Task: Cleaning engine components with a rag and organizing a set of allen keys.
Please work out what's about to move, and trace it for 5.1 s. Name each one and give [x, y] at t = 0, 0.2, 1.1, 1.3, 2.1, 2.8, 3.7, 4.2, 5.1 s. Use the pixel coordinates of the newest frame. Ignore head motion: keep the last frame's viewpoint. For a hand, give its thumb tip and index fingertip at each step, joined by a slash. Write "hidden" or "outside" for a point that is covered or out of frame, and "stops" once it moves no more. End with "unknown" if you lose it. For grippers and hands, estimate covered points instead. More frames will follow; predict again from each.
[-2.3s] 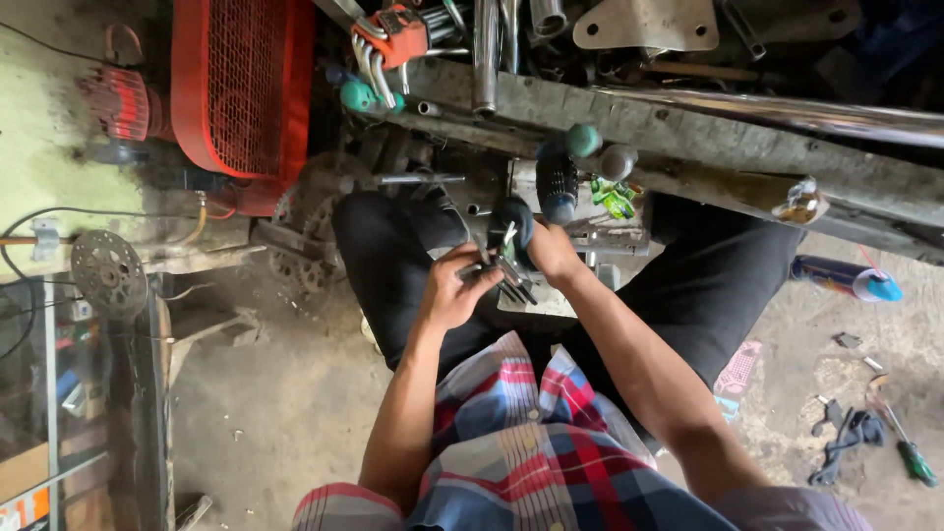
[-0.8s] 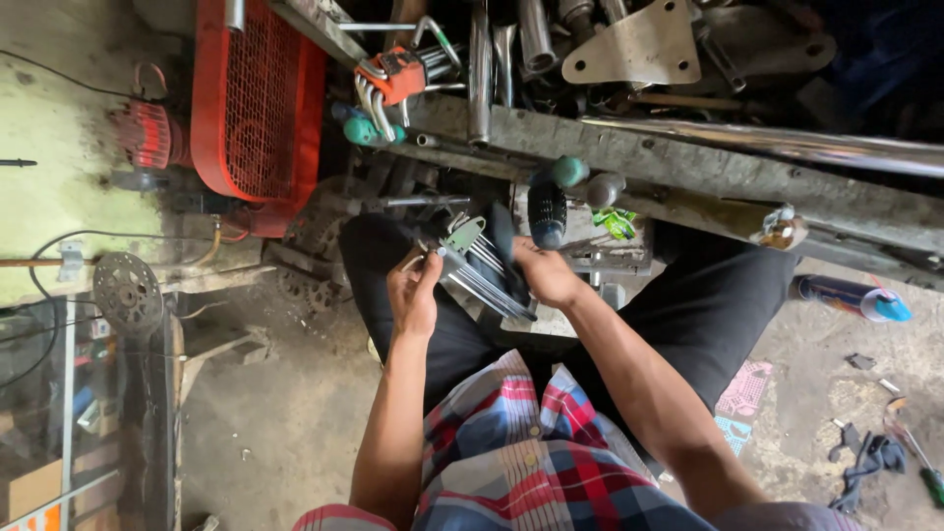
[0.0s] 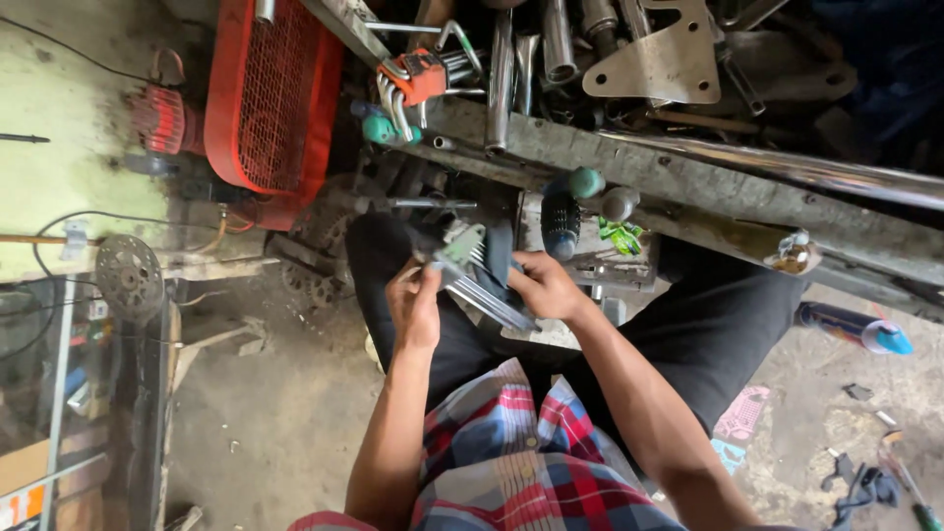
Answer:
allen key set in green holder: [469, 265] [439, 262] [475, 279] [479, 284] [468, 277] [466, 284] [473, 286] [457, 272] [428, 249]
dark grey rag: [499, 254] [525, 248] [519, 248] [520, 248] [511, 249] [500, 258] [504, 266] [526, 257] [484, 244]
left hand: [437, 270]/[444, 269] [409, 277]/[410, 265] [477, 290]/[466, 276] [484, 294]/[472, 278] [470, 282]/[462, 276] [466, 288]/[459, 275] [478, 288]/[473, 277] [440, 277]/[440, 269] [416, 250]/[420, 249]
right hand: [501, 271]/[493, 279] [535, 250]/[528, 245] [518, 259]/[515, 277] [514, 262]/[506, 267] [501, 267]/[497, 259] [496, 286]/[496, 276] [511, 281]/[498, 278] [522, 264]/[521, 260] [476, 276]/[475, 266]

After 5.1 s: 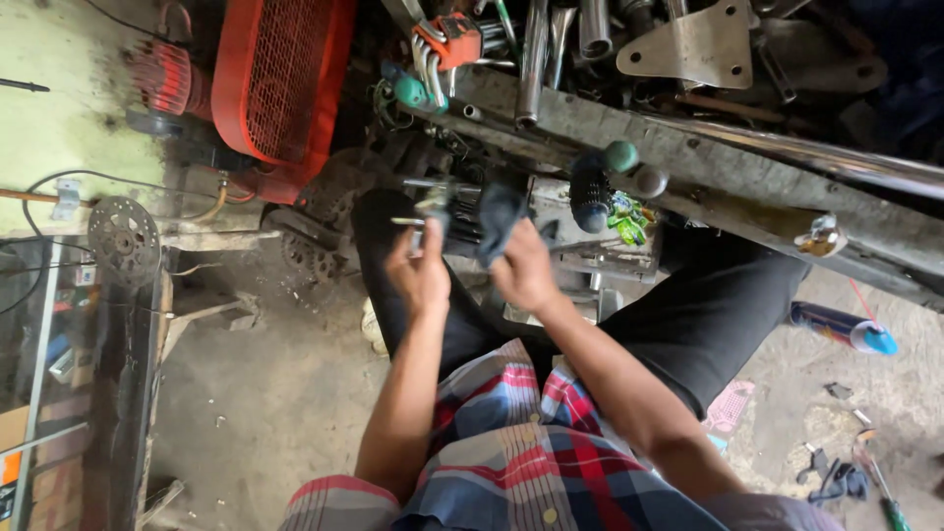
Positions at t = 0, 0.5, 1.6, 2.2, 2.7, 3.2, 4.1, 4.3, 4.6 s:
allen key set in green holder: [443, 221] [471, 208] [481, 236] [449, 227] [421, 223] [408, 218] [519, 258] [516, 265] [518, 275]
dark grey rag: [500, 220] [511, 227] [507, 257] [501, 265] [518, 270] [517, 272] [563, 232] [525, 260] [542, 298]
left hand: [431, 221]/[434, 221] [470, 230]/[473, 235] [466, 230]/[464, 228] [457, 233]/[460, 210] [436, 223]/[447, 204] [422, 216]/[429, 198] [509, 270]/[515, 251] [517, 276]/[523, 260] [518, 298]/[526, 296]
right hand: [489, 251]/[489, 241] [505, 241]/[507, 224] [510, 265]/[505, 258] [502, 263]/[497, 261] [525, 255]/[518, 265] [525, 251]/[517, 260] [559, 260]/[557, 234] [537, 274]/[539, 251] [550, 287]/[548, 274]

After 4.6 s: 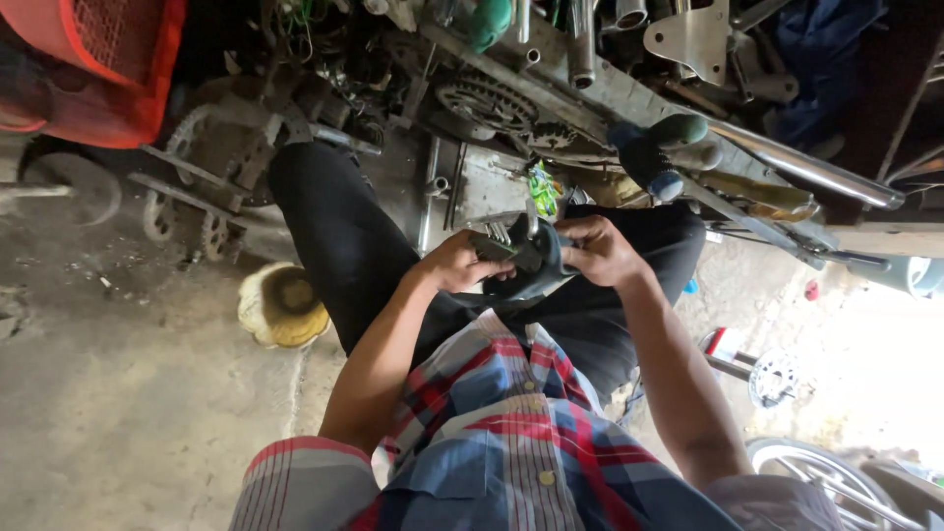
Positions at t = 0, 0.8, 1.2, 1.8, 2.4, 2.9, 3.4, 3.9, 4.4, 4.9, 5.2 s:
allen key set in green holder: [504, 243] [499, 232] [500, 233] [497, 242] [497, 238] [491, 238] [491, 248] [492, 244] [490, 243] [486, 232] [490, 245]
dark grey rag: [540, 265] [546, 248] [550, 247] [533, 250] [557, 231] [524, 236] [517, 236] [526, 225] [528, 220] [560, 212] [526, 232]
left hand: [507, 267]/[512, 264] [507, 250]/[512, 244] [511, 256]/[518, 243] [509, 271]/[519, 253] [504, 266]/[504, 251] [496, 260]/[504, 259] [496, 273]/[503, 267] [495, 264]/[507, 264] [496, 267]/[505, 258] [499, 247]/[493, 235] [499, 264]/[501, 248]
right hand: [553, 254]/[543, 241] [560, 224]/[549, 220] [565, 219]/[542, 219] [539, 222]/[528, 225] [571, 206]/[554, 206] [541, 216]/[527, 211] [526, 221]/[514, 213] [542, 206]/[528, 213] [555, 203]/[550, 209] [590, 207]/[566, 198] [531, 227]/[522, 233]

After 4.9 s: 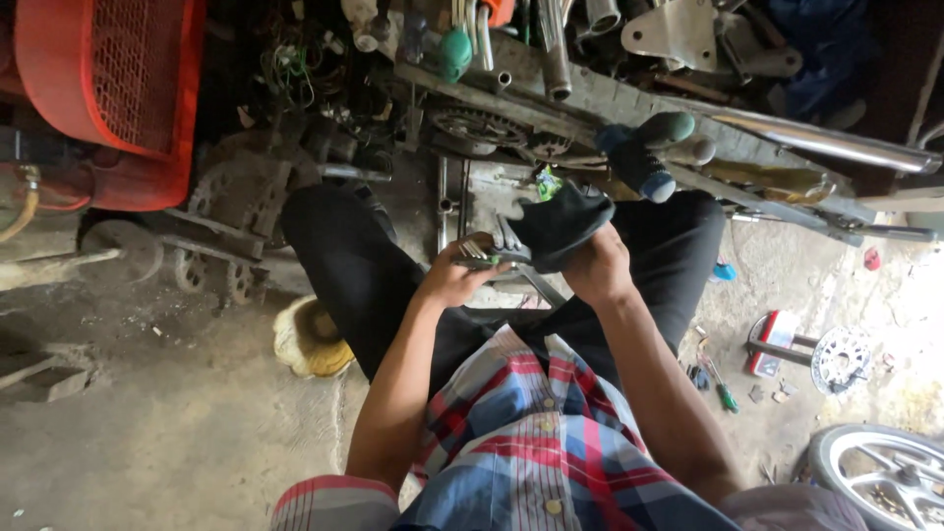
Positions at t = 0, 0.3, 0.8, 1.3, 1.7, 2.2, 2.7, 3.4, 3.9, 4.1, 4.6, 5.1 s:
allen key set in green holder: [491, 252] [497, 264] [494, 260] [501, 259] [501, 267] [501, 269] [508, 279] [505, 272] [508, 282] [505, 265] [503, 255] [480, 238]
dark grey rag: [562, 226] [531, 248] [528, 262] [539, 257] [538, 268] [533, 258] [538, 242] [542, 242] [530, 250] [555, 244] [552, 240] [513, 221]
left hand: [505, 267]/[499, 255] [509, 282]/[509, 266] [513, 287]/[512, 259] [513, 288]/[515, 268] [516, 295]/[517, 276] [514, 293]/[513, 276] [520, 296]/[522, 286] [518, 292]/[520, 277] [520, 305]/[512, 298] [518, 289]/[516, 281] [508, 277]/[505, 282] [491, 243]/[495, 234]
right hand: [591, 217]/[566, 210] [535, 242]/[528, 249] [529, 269]/[517, 263] [552, 236]/[534, 244] [538, 247]/[527, 253] [541, 242]/[528, 251] [545, 234]/[535, 241] [540, 235]/[530, 236] [530, 243]/[527, 256] [561, 220]/[546, 233] [562, 216]/[545, 228] [513, 241]/[500, 233]

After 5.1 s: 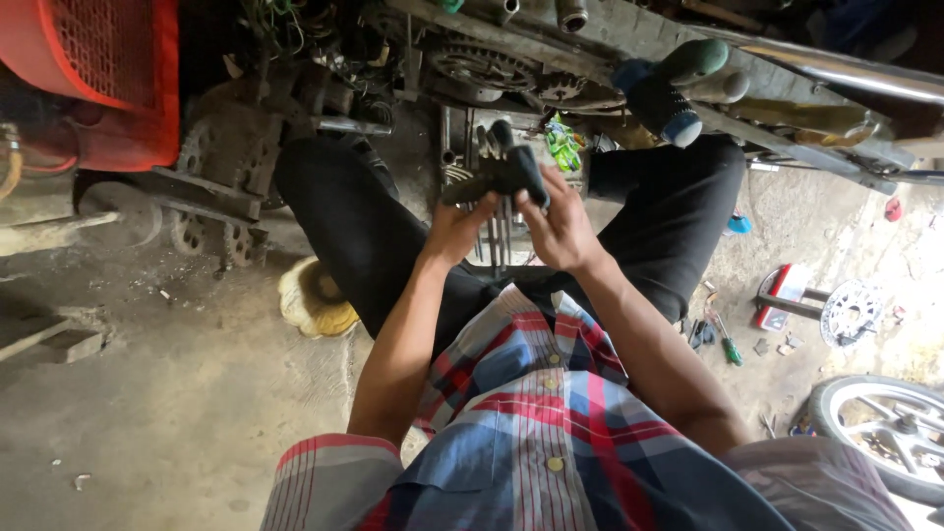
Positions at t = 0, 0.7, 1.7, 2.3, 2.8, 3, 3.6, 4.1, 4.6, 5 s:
allen key set in green holder: [485, 195] [467, 187] [475, 194] [478, 197] [471, 187] [471, 187] [477, 203] [474, 196] [473, 174] [478, 179]
dark grey rag: [521, 173] [516, 203] [521, 161] [502, 171] [509, 182] [530, 157] [471, 154] [473, 158] [532, 151] [518, 151]
left hand: [496, 199]/[501, 191] [485, 186]/[478, 178] [472, 173]/[479, 174] [471, 175]/[478, 185] [458, 168]/[464, 183] [465, 174]/[468, 194] [464, 172]/[473, 185] [452, 168]/[463, 177] [456, 165]/[466, 178] [488, 181]/[476, 162]
right hand: [520, 194]/[507, 187] [534, 178]/[521, 203] [544, 179]/[539, 187] [498, 204]/[486, 174] [524, 190]/[519, 172] [568, 132]/[553, 152] [484, 178]/[479, 134] [495, 195]/[482, 157] [566, 132]/[547, 134] [538, 137]/[508, 130]

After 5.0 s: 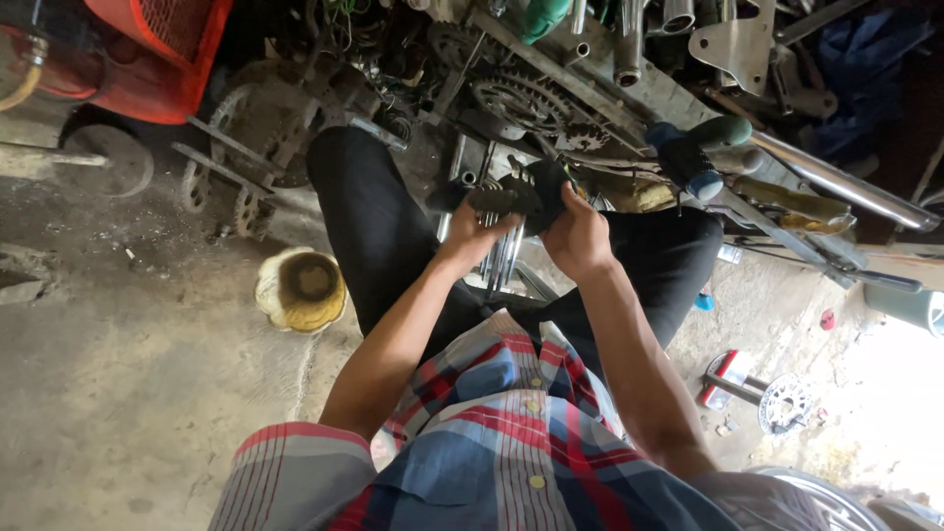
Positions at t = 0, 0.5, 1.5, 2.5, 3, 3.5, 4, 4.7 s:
allen key set in green holder: [501, 209] [500, 204] [510, 191] [493, 220] [491, 208] [503, 199] [502, 197] [492, 199]
dark grey rag: [547, 192] [548, 188] [506, 206] [520, 182] [526, 196] [543, 192] [546, 185] [527, 192]
left hand: [512, 212]/[502, 194] [510, 223]/[503, 204] [505, 244]/[489, 195] [502, 220]/[510, 223] [503, 215]/[502, 216] [514, 219]/[514, 223] [516, 219]/[517, 212] [509, 219]/[513, 208]
right hand: [568, 183]/[542, 171] [574, 184]/[544, 169] [536, 201]/[508, 201] [519, 222]/[515, 190] [532, 222]/[528, 193] [574, 185]/[546, 191] [541, 198]/[529, 208] [538, 207]/[532, 197]

